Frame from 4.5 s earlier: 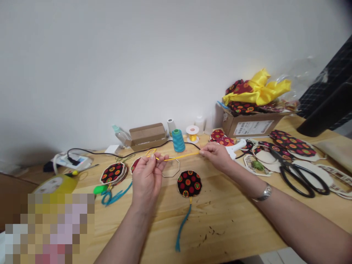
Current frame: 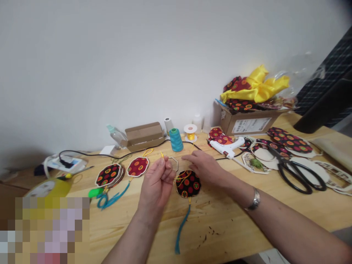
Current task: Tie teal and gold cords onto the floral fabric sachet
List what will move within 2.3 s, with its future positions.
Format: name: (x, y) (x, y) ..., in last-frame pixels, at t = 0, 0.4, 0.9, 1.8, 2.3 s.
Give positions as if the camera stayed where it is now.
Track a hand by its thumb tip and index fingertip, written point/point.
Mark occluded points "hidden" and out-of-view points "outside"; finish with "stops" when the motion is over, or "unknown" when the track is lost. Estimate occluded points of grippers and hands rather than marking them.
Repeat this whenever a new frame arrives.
gold cord: (178, 175) (177, 172) (181, 169) (178, 173) (179, 168)
left hand: (166, 159)/(168, 158) (162, 158)/(163, 157) (179, 166)/(183, 166) (171, 163)/(175, 165) (177, 166)/(175, 162)
right hand: (192, 163)/(183, 159) (197, 156)/(191, 154) (181, 163)/(178, 159) (177, 180)/(167, 170) (178, 175)/(172, 174)

